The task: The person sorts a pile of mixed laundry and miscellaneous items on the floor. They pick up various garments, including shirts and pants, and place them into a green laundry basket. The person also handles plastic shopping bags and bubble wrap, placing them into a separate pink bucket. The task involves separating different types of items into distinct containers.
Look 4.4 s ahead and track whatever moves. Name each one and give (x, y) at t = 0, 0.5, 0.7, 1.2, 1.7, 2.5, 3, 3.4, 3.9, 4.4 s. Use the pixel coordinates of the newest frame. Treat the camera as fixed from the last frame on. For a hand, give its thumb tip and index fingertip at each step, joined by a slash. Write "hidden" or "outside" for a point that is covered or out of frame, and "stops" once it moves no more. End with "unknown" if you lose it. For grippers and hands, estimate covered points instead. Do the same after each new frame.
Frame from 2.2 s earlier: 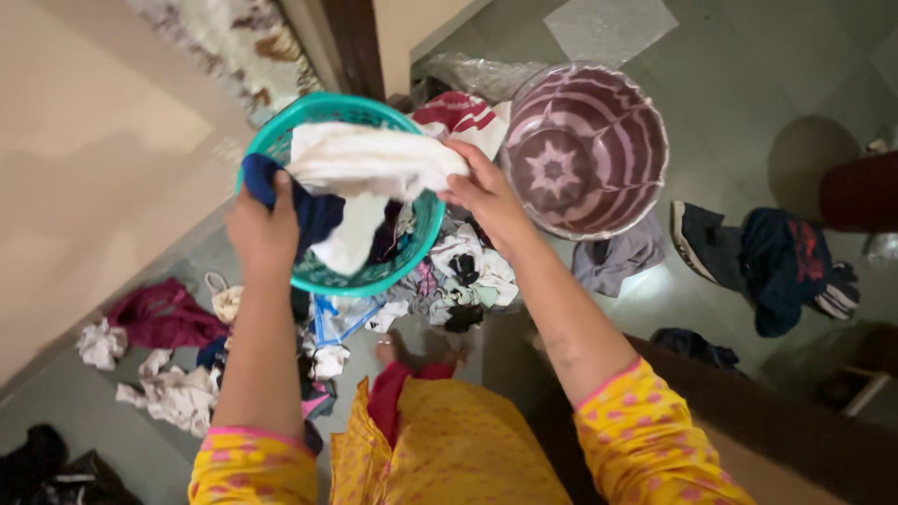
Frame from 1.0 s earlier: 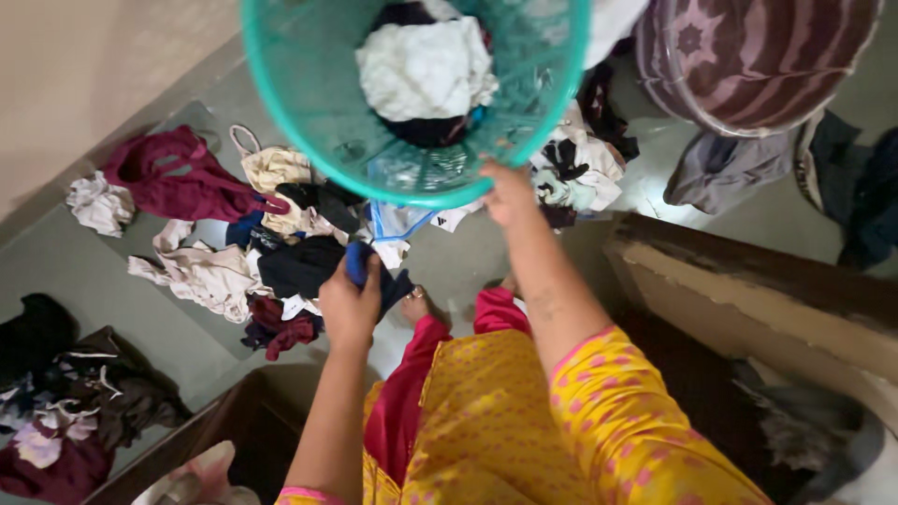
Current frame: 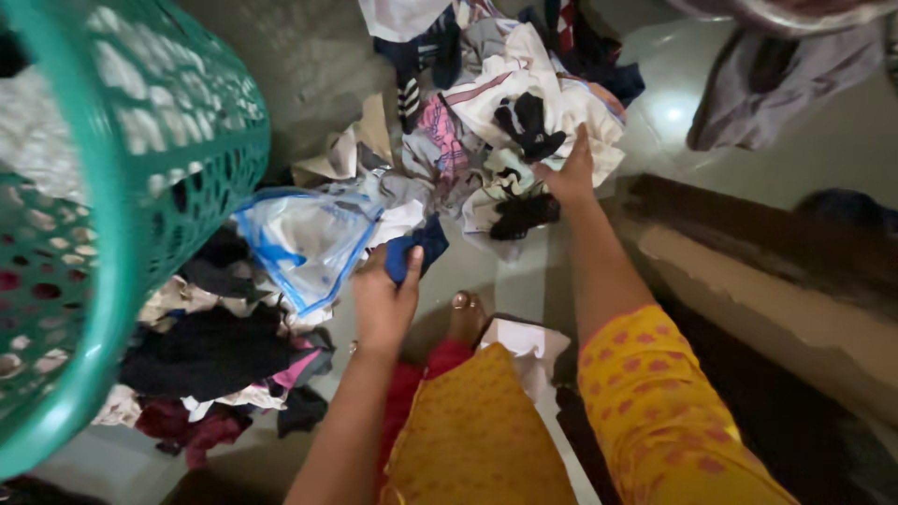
blue striped sock: (414, 250) (421, 242) (412, 243) (407, 325) outside outside outside outside (138, 428) (142, 454)
white towel with red stripe: (540, 95) (540, 95) (536, 105) (813, 160) (535, 473) outside stops
pale pink and white bra: (118, 407) (118, 407) (118, 407) (118, 407) (118, 407) (118, 407) (118, 407) (118, 407) (118, 407) outside
left hand: (418, 251)/(406, 255) (428, 237)/(410, 239) (422, 242)/(402, 244) (397, 373)/(394, 342) outside unknown
right hand: (533, 173)/(570, 129) (573, 171)/(612, 140) (543, 178)/(563, 158) outside unknown

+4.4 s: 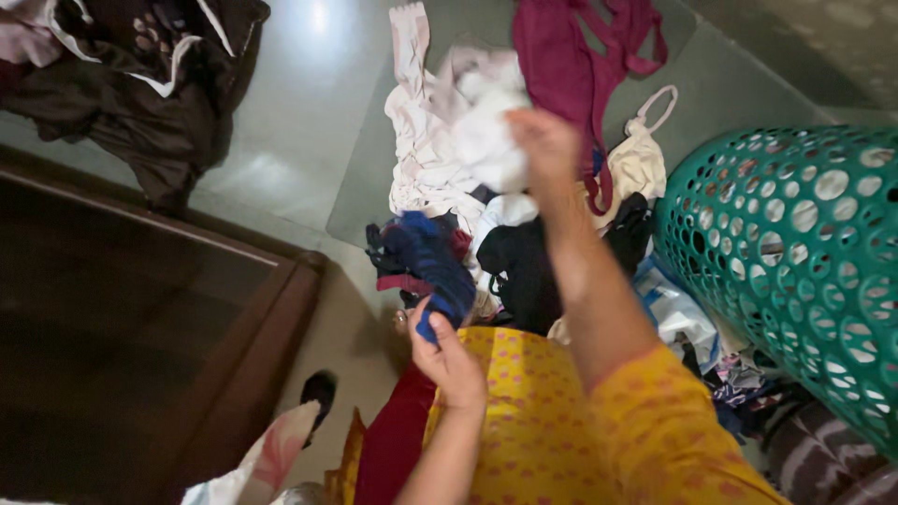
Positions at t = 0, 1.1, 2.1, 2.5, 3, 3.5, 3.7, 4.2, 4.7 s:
blue striped sock: (435, 269) (430, 178) stops
magenta bra: (578, 70) (598, 57) (484, 215) (509, 241) (663, 333) outside hidden hidden hidden
cream bra: (634, 168) (634, 168) (604, 208) (831, 216) outside outside outside hidden outside
pale pink and white bra: (474, 126) (498, 253) (547, 284) (565, 322) outside outside hidden hidden outside
left hand: (436, 315)/(436, 299) (500, 322)/(503, 299) (512, 296)/(505, 280) (539, 335)/(527, 312) outside/(648, 450) outside unknown
right hand: (515, 134)/(515, 118) (611, 111)/(618, 96) (637, 195)/(657, 188) outside outside unknown

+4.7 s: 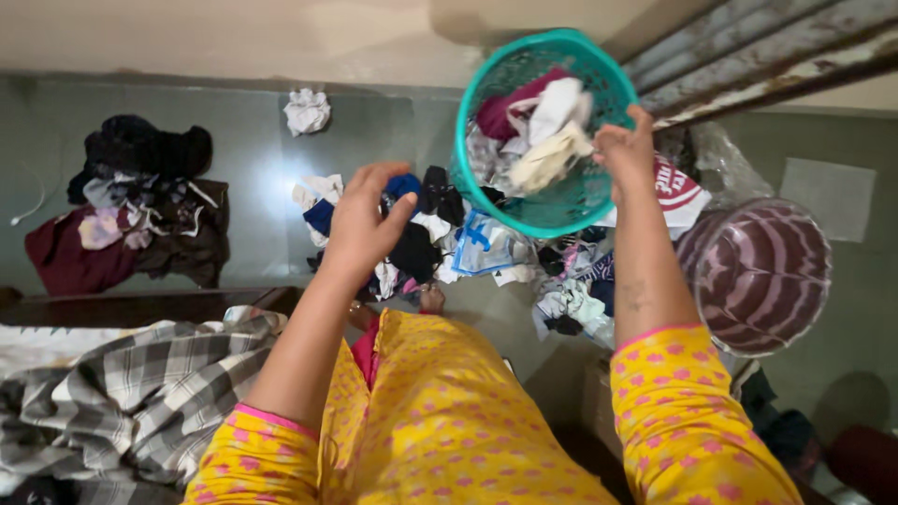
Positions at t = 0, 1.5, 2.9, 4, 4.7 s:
maroon floral garment: (81, 250) (81, 250) outside outside outside
left hand: (410, 197)/(402, 167) outside (76, 249)/(76, 253) outside outside
right hand: (598, 133)/(621, 108) outside outside outside outside

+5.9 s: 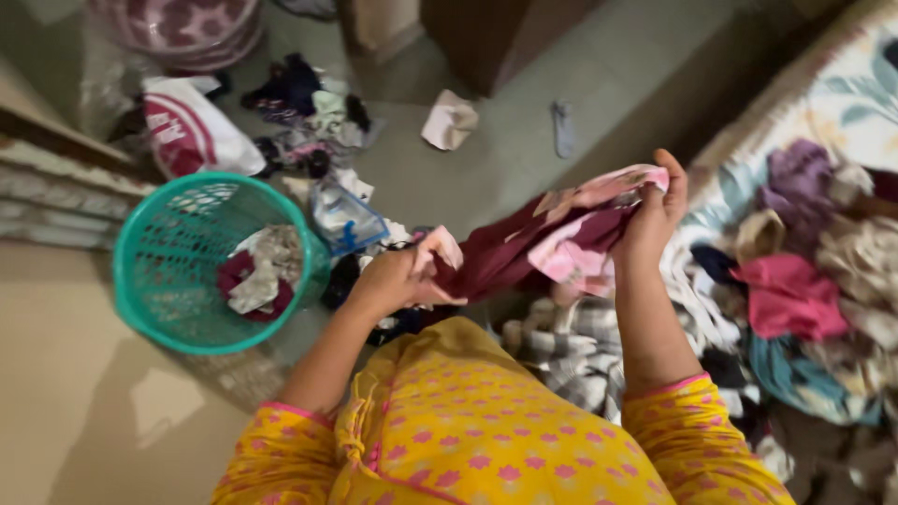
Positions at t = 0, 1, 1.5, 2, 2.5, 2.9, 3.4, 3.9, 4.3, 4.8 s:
maroon floral garment: (547, 245) (403, 61) (319, 21) outside outside stops
black garment: hidden hidden hidden hidden (400, 285) (400, 285) (400, 285) (400, 285) (400, 285) (404, 319)
left hand: (425, 276)/(425, 268) (316, 13)/outside outside outside outside (262, 65)/(240, 73) (400, 235)/(390, 253) (445, 284)/(441, 295) (450, 270)/(448, 279) (448, 272)/(441, 297)
right hand: (646, 178)/(654, 159) outside outside outside outside (161, 15)/(148, 26) (314, 185)/(309, 196) (398, 255)/(392, 263) (393, 271)/(390, 271) (425, 272)/(426, 275)

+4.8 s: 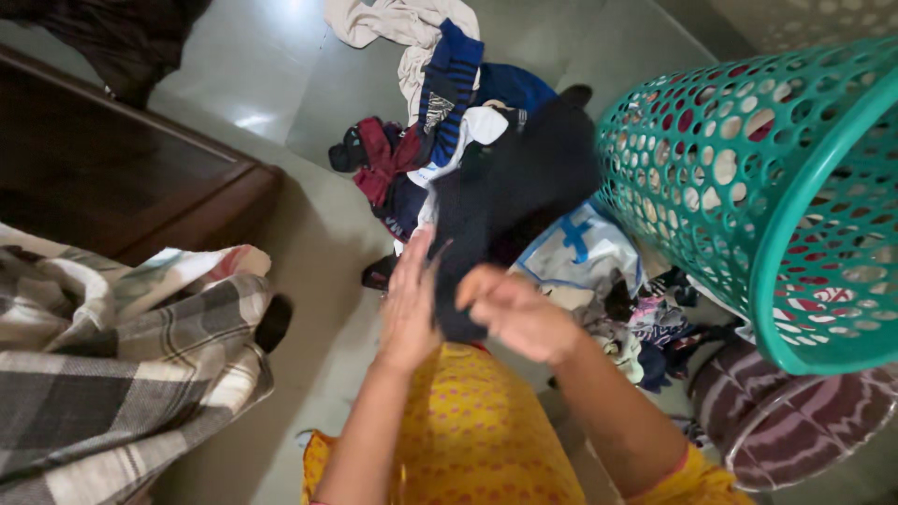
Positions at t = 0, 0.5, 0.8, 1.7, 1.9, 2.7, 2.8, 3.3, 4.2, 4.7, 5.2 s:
blue striped sock: (450, 87) (450, 87) (490, 127) (548, 112) (548, 112) hidden hidden hidden hidden hidden hidden
black garment: (505, 196) (329, 305) (337, 282) (329, 295) (354, 298) (420, 296) (478, 319) outside (809, 257) stops
navy underwear with red waistband: (403, 206) (403, 206) (403, 206) (409, 168) (465, 139) outside outside hidden hidden hidden hidden
maroon sock: (384, 157) (384, 157) (478, 157) (388, 96) stops
left hand: (431, 297)/(427, 246) (317, 322)/(304, 312) (317, 321)/(304, 313) (329, 324)/(314, 315) (348, 318)/(325, 299) outside/(424, 403) outside/(570, 447) unknown
right hand: (487, 299)/(481, 290) (425, 195)/(396, 145) (522, 172)/(529, 160) (434, 190)/(434, 176) (504, 194)/(514, 177) outside outside unknown

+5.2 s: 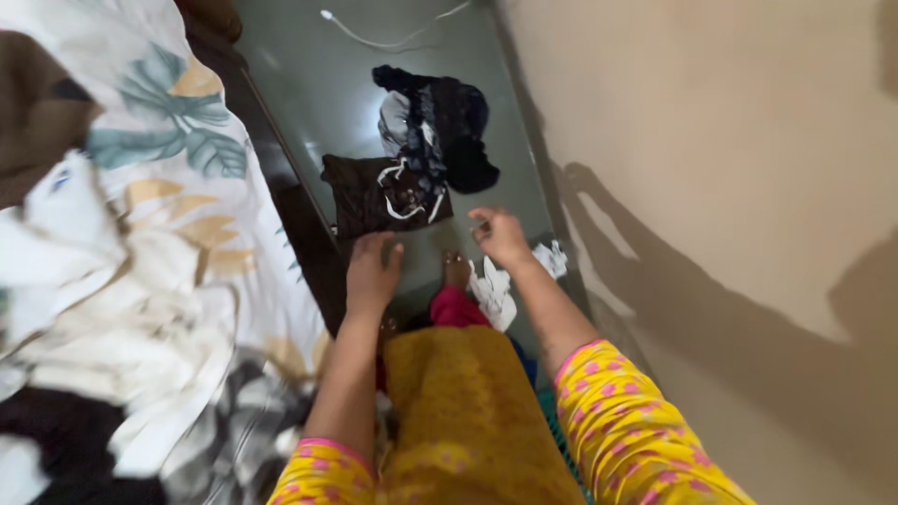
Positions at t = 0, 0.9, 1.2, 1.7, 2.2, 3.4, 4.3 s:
brown garment with white trim: (386, 194) (394, 202) (421, 214) (498, 271) (628, 482) outside outside
bunch of dark socks: (446, 129) (473, 144) (516, 224) (541, 235) (536, 251) stops
left hand: (400, 249)/(390, 236) (400, 216)/(360, 195) (424, 226)/(391, 201) (496, 328)/(533, 295) (523, 467)/(577, 412) outside outside
right hand: (476, 231)/(473, 214) (445, 181)/(440, 163) (505, 229)/(510, 217) (540, 302)/(558, 259) outside/(642, 484) outside outside

